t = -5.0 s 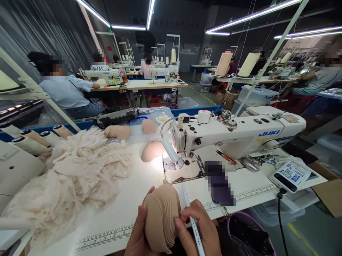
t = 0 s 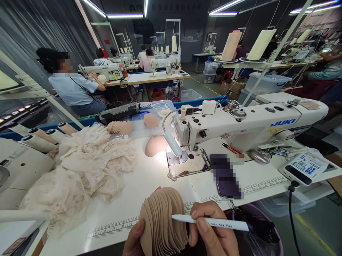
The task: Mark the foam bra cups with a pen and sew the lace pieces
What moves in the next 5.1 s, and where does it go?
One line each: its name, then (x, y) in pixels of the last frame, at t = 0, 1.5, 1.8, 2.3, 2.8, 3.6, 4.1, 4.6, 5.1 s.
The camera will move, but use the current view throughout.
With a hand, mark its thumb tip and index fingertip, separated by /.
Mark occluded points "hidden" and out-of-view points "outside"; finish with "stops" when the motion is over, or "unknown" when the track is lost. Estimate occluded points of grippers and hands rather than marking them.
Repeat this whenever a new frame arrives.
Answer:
white marking pen: (210, 222) (202, 222) (204, 214) (200, 216) (199, 216) (199, 218) (200, 218) (196, 220) (196, 223)
left hand: (147, 222)/(152, 214) (147, 218)/(159, 200) (147, 217)/(156, 207) (148, 214)/(158, 195) (148, 212)/(161, 195) (150, 212)/(160, 202) (151, 209)/(164, 205) (153, 209)/(167, 207) (153, 209)/(167, 205)
right hand: (203, 218)/(192, 219) (195, 218)/(184, 221) (198, 209)/(188, 214) (195, 213)/(185, 217) (195, 213)/(185, 217) (195, 215)/(184, 220) (194, 216)/(184, 220) (191, 220)/(181, 224) (191, 223)/(180, 227)

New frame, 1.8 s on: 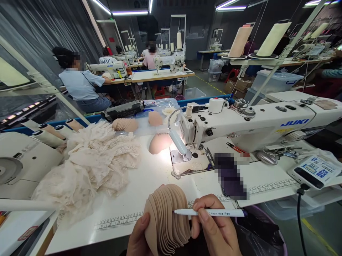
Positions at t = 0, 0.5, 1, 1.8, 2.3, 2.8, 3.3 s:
white marking pen: (209, 213) (205, 214) (204, 214) (205, 216) (205, 216) (201, 218) (202, 221)
left hand: (151, 213)/(160, 203) (152, 210)/(162, 192) (153, 208)/(165, 192) (154, 208)/(164, 199) (155, 205)/(168, 202) (157, 205)/(171, 203) (158, 205)/(171, 202)
right hand: (204, 208)/(193, 212) (201, 211)/(190, 215) (200, 211)/(190, 214) (200, 213)/(189, 217) (199, 214)/(189, 218) (197, 217)/(186, 222) (197, 221)/(185, 224)

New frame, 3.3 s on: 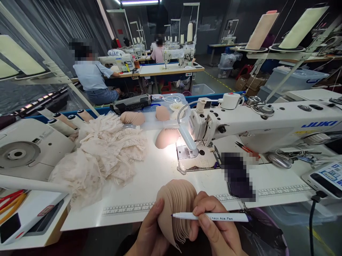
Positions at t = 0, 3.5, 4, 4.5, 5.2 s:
stack of beige foam bra cups: (176, 211) hidden (169, 210) stops
white marking pen: (210, 216) (217, 187) (213, 190) (213, 196) (213, 196)
right hand: (205, 215)/(193, 218) (217, 178)/(212, 191) (211, 182)/(206, 194) (212, 189)/(204, 201) (209, 192)/(202, 204)

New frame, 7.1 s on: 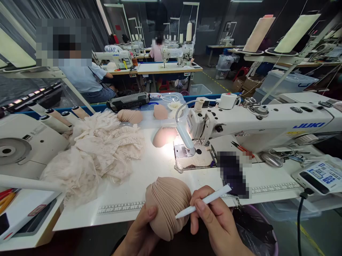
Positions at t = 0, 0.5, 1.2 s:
left hand: (155, 204)/(168, 187) (156, 203)/(170, 188) (157, 201)/(165, 200)

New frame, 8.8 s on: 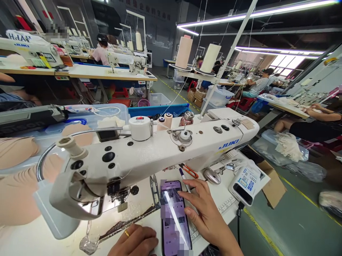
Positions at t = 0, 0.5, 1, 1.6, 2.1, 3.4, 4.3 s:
black smartphone: (175, 218) (175, 218) (175, 218) (175, 218) (175, 218) (175, 218) (191, 205)
right hand: (187, 207)/(179, 193) (190, 209)/(182, 202) (192, 205)/(185, 199) (193, 200)/(187, 198) (193, 199)/(187, 197) (195, 196)/(190, 197) (204, 231)/(212, 210)

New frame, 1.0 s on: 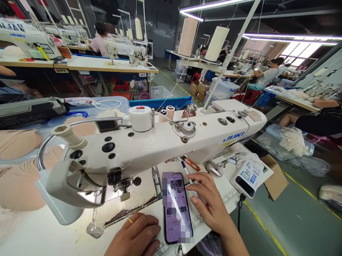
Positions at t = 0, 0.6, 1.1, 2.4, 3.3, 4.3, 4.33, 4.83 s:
black smartphone: (176, 207) (176, 207) (176, 207) (176, 207) (192, 196) (185, 189) stops
left hand: (157, 237)/(161, 230) (156, 243)/(165, 237) (157, 247)/(168, 236) (161, 236)/(164, 216) (184, 209)/(177, 192) outside outside outside
right hand: (193, 196)/(186, 190) (195, 192)/(188, 189) (195, 190)/(189, 188) (197, 188)/(191, 188) (205, 220)/(213, 201) (148, 222)/(148, 204) (148, 225)/(149, 204) (157, 195)/(150, 194)

